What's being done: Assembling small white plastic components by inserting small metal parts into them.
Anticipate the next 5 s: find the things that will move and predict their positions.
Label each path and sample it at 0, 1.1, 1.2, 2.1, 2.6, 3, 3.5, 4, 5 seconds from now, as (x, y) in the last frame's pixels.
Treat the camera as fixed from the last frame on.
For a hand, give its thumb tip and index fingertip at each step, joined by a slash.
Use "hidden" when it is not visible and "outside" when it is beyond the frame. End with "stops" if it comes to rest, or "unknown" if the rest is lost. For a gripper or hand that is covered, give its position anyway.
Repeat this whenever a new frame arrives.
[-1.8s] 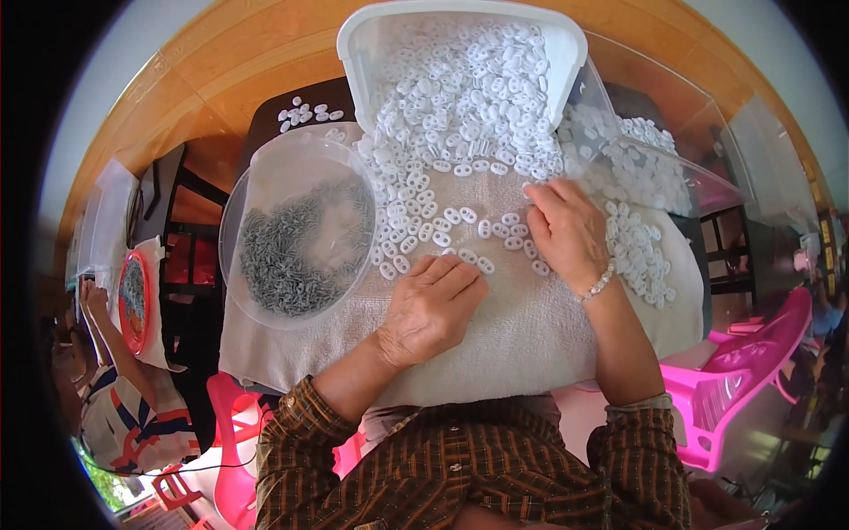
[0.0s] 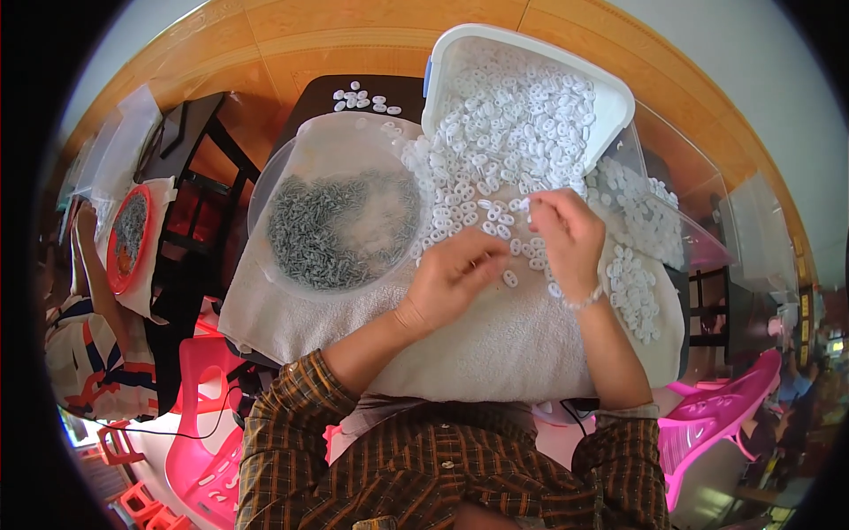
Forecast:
white oval plastic insert piece: (528, 203) (510, 261) (509, 257) (512, 248) (522, 237) (512, 246) (513, 256) (513, 257) (513, 250)
left hand: (503, 272)/(505, 258) (498, 267)/(504, 273) (497, 267)/(502, 270) (472, 256)/(479, 249) (352, 238)/(350, 230) (398, 230)/(408, 216) (489, 242)/(496, 236) (490, 251)/(494, 232) (497, 252)/(497, 231)
right hand: (531, 206)/(527, 199) (520, 263)/(519, 257) (517, 260)/(517, 256) (523, 249)/(524, 249) (536, 236)/(537, 236) (526, 248)/(527, 246) (525, 256)/(525, 255) (523, 257)/(528, 256) (522, 250)/(528, 250)

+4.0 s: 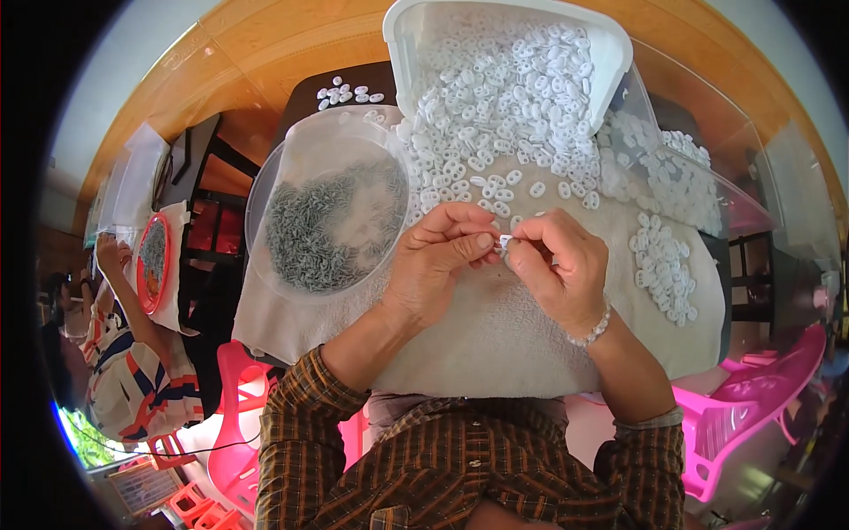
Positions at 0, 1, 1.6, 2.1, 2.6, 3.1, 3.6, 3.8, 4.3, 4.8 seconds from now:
left hand: (481, 237)/(484, 215) (488, 237)/(486, 213) (495, 240)/(502, 230) (493, 241)/(501, 236) (492, 246)/(499, 238) (492, 249)/(497, 244) (486, 240)/(498, 229) (488, 241)/(499, 228) (494, 247)/(504, 245) (488, 248)/(498, 247)

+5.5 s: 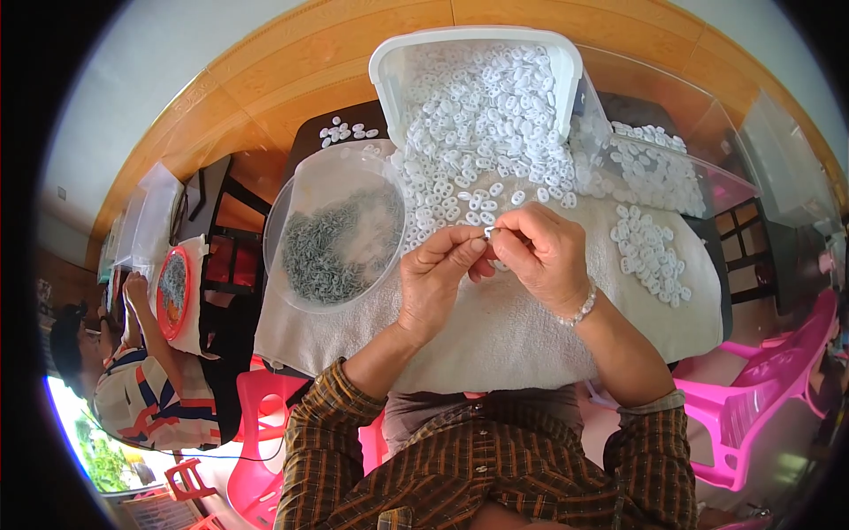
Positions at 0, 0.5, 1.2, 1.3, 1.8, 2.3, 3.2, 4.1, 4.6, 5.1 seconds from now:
white oval plastic insert piece: (490, 232) (488, 236) (515, 222) (520, 222) (516, 235) (511, 239) (501, 245) (499, 242) stops
white oval two-hole plastic shell: hidden hidden hidden hidden (477, 231) (483, 241) stops
left hand: (477, 243)/(483, 236) (478, 247)/(485, 241) (482, 265)/(495, 247) (486, 255)/(493, 239) (471, 238)/(487, 212) (471, 234)/(496, 231) (470, 242)/(491, 239) (471, 243)/(493, 237) (477, 247)/(497, 238) (480, 249)/(498, 235)
right hand: (501, 229)/(506, 229) (500, 233)/(504, 232) (527, 217)/(526, 219) (531, 218)/(526, 220) (526, 231)/(522, 232) (522, 235)/(518, 236) (513, 242)/(517, 243) (514, 239)/(517, 243) (511, 239)/(513, 241) (506, 236)/(512, 235)

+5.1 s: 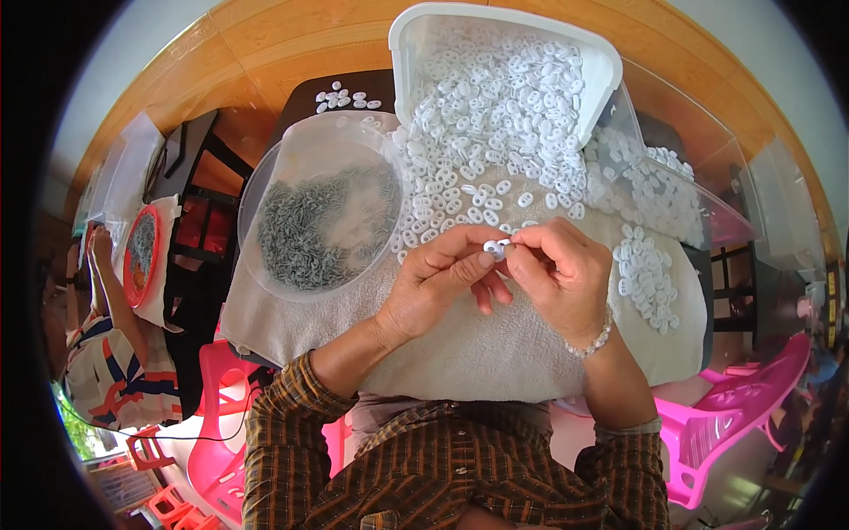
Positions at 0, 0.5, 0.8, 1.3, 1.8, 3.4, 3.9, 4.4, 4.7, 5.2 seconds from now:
white oval plastic insert piece: (503, 246) (497, 237) (498, 237) (498, 239) (492, 250) (497, 240) (496, 245) (496, 255) (489, 260) (477, 245)
white oval two-hole plastic shell: (492, 248) (486, 240) (489, 240) (493, 245) (486, 254) (494, 251) (492, 254) (493, 263) (488, 266) (475, 247)
left hand: (485, 254)/(505, 240) (477, 240)/(494, 235) (475, 239)/(496, 238) (472, 242)/(492, 236) (470, 237)/(484, 238) (478, 256)/(492, 227) (477, 260)/(489, 236) (478, 267)/(488, 247) (476, 271)/(483, 253) (465, 255)/(470, 238)
right hand: (516, 244)/(523, 245) (509, 252)/(511, 229) (508, 247)/(509, 227) (503, 252)/(512, 229) (499, 256)/(505, 231) (507, 254)/(508, 229) (508, 258)/(509, 232) (505, 262)/(512, 242) (499, 267)/(505, 246) (490, 255)/(497, 242)

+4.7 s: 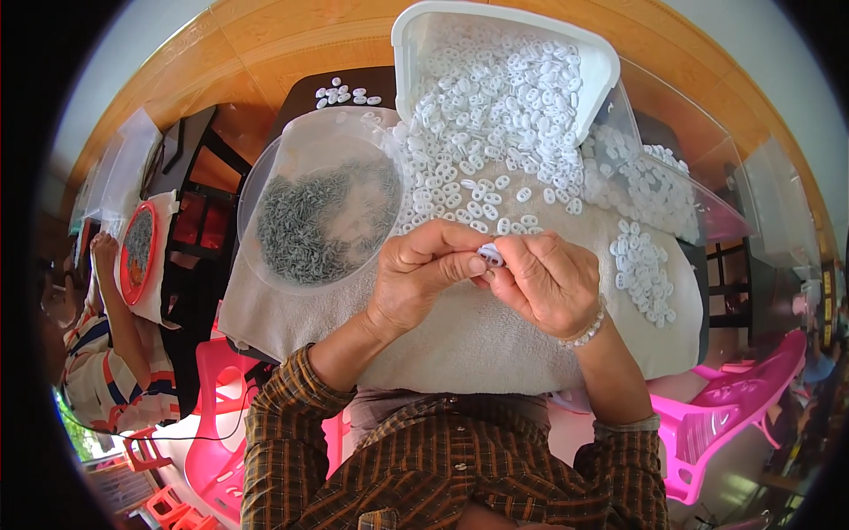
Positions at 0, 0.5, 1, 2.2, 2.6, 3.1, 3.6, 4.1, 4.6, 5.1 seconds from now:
white oval plastic insert piece: (491, 252) (478, 237) (496, 287) hidden hidden hidden hidden hidden hidden hidden
white oval two-hole plastic shell: (490, 258) (476, 240) (494, 287) hidden hidden hidden hidden hidden hidden hidden
left hand: (477, 263)/(484, 245) (466, 247)/(472, 231) (476, 292)/(490, 275) (493, 297)/(496, 289) (496, 293)/(499, 285) (461, 243)/(464, 211) (442, 229)/(451, 202) (444, 236)/(456, 216) (442, 230)/(441, 214) (450, 232)/(448, 227)
right hand: (500, 259)/(507, 238) (491, 247)/(499, 235) (515, 291)/(529, 300) (555, 199)/(555, 189) (510, 197)/(504, 183) (484, 221)/(488, 218) (458, 227)/(456, 179) (447, 232)/(461, 175) (443, 263)/(454, 201) (470, 233)/(458, 240)

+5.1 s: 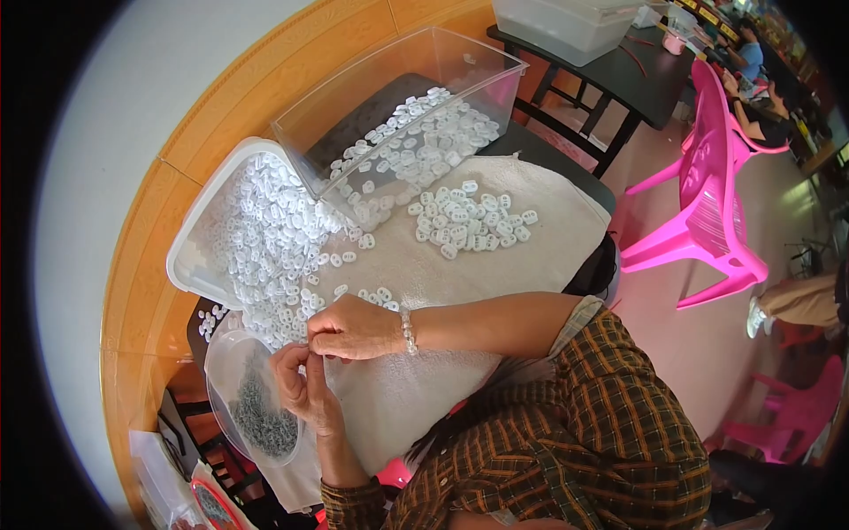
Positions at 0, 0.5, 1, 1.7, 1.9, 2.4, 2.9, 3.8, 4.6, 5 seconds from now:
left hand: (314, 353)/(309, 354) (304, 348)/(308, 342) (310, 347)/(316, 340) (318, 349)/(321, 347) (306, 351)/(311, 348) (313, 352)/(318, 347) (324, 348)/(327, 342) (338, 348)/(339, 342) (288, 384)/(286, 385) (269, 382)/(270, 383)
right hand: (316, 348)/(322, 354) (323, 349)/(318, 341) (326, 343)/(318, 335) (320, 343)/(329, 336) (319, 346)/(328, 339) (321, 344)/(326, 340) (334, 338)/(328, 335) (336, 334)/(334, 332) (329, 324)/(334, 321) (327, 326)/(332, 323)

